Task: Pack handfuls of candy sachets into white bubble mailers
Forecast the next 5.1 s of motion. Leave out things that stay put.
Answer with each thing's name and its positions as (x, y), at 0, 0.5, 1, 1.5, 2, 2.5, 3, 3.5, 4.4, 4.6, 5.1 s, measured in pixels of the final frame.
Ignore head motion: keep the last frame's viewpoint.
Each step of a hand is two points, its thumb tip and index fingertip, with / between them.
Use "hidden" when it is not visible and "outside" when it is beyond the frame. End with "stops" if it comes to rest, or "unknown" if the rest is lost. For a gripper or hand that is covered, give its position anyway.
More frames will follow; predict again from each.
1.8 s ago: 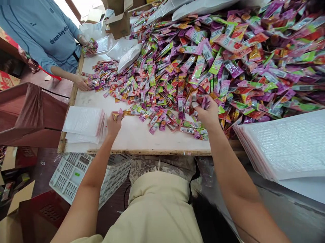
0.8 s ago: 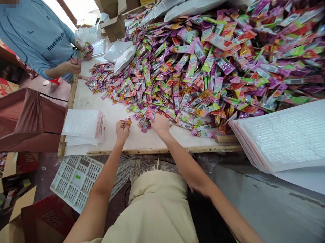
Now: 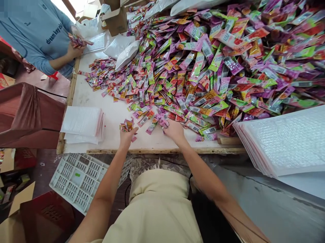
handful of candy sachets: (164, 122) (188, 118) (195, 115) (209, 106) (170, 123) (190, 124) (188, 122) (205, 119) (201, 124) (201, 127) (240, 121)
handful of candy sachets: (127, 126) (145, 118) (136, 125) (127, 122) (154, 125) (146, 116) (195, 103) (185, 87) (177, 129) (175, 132) (164, 127)
left hand: (137, 128)/(131, 127) (145, 121)/(145, 119) (139, 129)/(136, 131) (138, 124)/(132, 124) (154, 130)/(152, 130) (158, 120)/(150, 118) (191, 109)/(195, 106) (193, 96)/(187, 86) (170, 128)/(174, 126) (169, 128)/(172, 127) (163, 129)/(164, 127)
right hand: (165, 128)/(166, 126) (180, 122)/(183, 117) (186, 121)/(191, 121) (192, 111)/(192, 109) (170, 129)/(173, 126) (191, 127)/(191, 123) (193, 125)/(193, 121) (196, 123)/(199, 118) (207, 115)/(211, 114) (204, 115)/(209, 116) (216, 125)/(223, 119)

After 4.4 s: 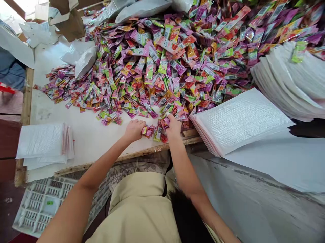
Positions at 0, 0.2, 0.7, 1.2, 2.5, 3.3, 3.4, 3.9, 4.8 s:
handful of candy sachets: (165, 123) (165, 125) (188, 117) (158, 112) (161, 125) (160, 129) (160, 129) (147, 138) (157, 131)
handful of candy sachets: (147, 131) (146, 134) (134, 131) (149, 133) (127, 139) (134, 144) (134, 141) (138, 140) hidden
left hand: (141, 132)/(144, 129) (140, 131)/(142, 130) (133, 134)/(134, 131) (141, 142)/(146, 138) (122, 141)/(124, 139) (132, 148)/(128, 141) (131, 147)/(128, 142) (150, 148)/(142, 131) (150, 134)/(151, 112)
right hand: (167, 114)/(172, 113) (166, 114)/(170, 115) (173, 123)/(178, 117) (165, 115)/(160, 110) (161, 129)/(157, 124) (155, 136)/(161, 129) (154, 138)/(160, 131) (144, 155)/(140, 138) (152, 138)/(151, 137)

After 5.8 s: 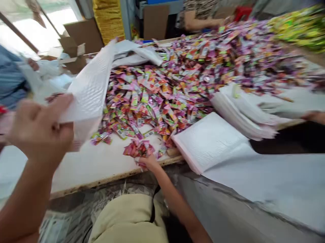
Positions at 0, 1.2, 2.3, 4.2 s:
white bubble mailer: (89, 95) (80, 156) (94, 137) (98, 153)
handful of candy sachets: (139, 149) (120, 156) (120, 154) (121, 166)
left hand: (76, 118)/(77, 101) (107, 157)/(109, 153) (109, 161)/(109, 150) (119, 169)/(120, 163)
right hand: (135, 159)/(139, 156) (122, 159)/(123, 150) (119, 159)/(122, 155) (119, 179)/(122, 162)

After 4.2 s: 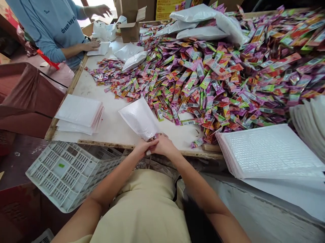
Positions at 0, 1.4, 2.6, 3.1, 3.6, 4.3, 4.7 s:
white bubble mailer: (140, 119) (135, 122) (130, 135) (144, 127) (159, 136) (158, 138) (161, 140)
left hand: (158, 139)/(156, 136) (149, 134)/(155, 141) (155, 155)/(151, 162) (152, 159)/(148, 166) (147, 160)/(145, 163) (147, 150)/(143, 156) (146, 148)/(145, 152)
right hand: (149, 149)/(154, 136) (153, 137)/(155, 129) (150, 149)/(146, 140) unknown

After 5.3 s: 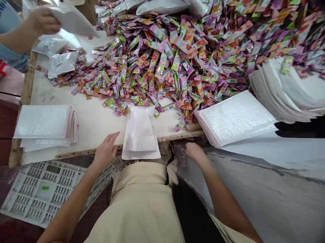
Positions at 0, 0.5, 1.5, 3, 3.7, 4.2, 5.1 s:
white bubble mailer: (141, 134) (141, 127) (119, 110) (69, 83) (89, 36) (93, 13) hidden
filled white bubble mailer: (162, 7) (162, 7) (162, 7) (162, 7) (162, 7) (162, 7) outside
filled white bubble mailer: (197, 6) (197, 6) (197, 6) (197, 6) (197, 6) outside outside
left hand: (117, 145)/(122, 136) (127, 146)/(133, 142) (106, 114)/(107, 115) (79, 93)/(58, 83) (89, 34)/outside outside (67, 9)/outside
right hand: (185, 148)/(183, 147) (155, 147)/(146, 144) (145, 121)/(144, 118) (152, 127)/(151, 126) (151, 123)/(151, 123) (179, 1)/outside outside

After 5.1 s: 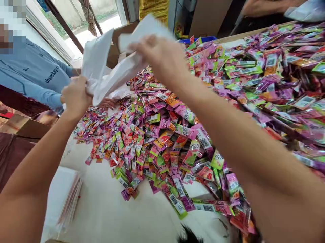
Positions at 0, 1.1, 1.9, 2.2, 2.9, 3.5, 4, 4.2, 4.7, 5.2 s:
filled white bubble mailer: (119, 76) (91, 133) stops
filled white bubble mailer: (150, 32) (116, 125) stops
filled white bubble mailer: (96, 57) (92, 126) (92, 126) (92, 126) (92, 126) (92, 126) (92, 126) (92, 126) (92, 126) hidden
small bunch of candy sachets: hidden hidden (133, 183) (123, 199) (145, 167) (156, 136) (142, 155) (155, 132) (134, 168) (135, 179)
small bunch of candy sachets: hidden hidden (190, 211) (204, 220) (190, 181) (198, 179) (251, 199) (216, 159) (298, 208) (231, 208)
left hand: (94, 93)/(90, 85) (129, 168)/(124, 154) (140, 196)/(130, 181) (121, 187)/(122, 191) (153, 168)/(148, 161) (168, 136)/(158, 130) (150, 146)/(146, 151) (162, 135)/(152, 133) (142, 177)/(138, 165) (144, 183)/(136, 180)
right hand: (149, 62)/(133, 52) (176, 178)/(155, 167) (191, 219)/(193, 203) (200, 230)/(201, 223) (183, 182)/(186, 173) (187, 177)/(188, 172) (239, 197)/(230, 184) (205, 165)/(213, 165) (253, 193)/(256, 190) (214, 209)/(221, 204)

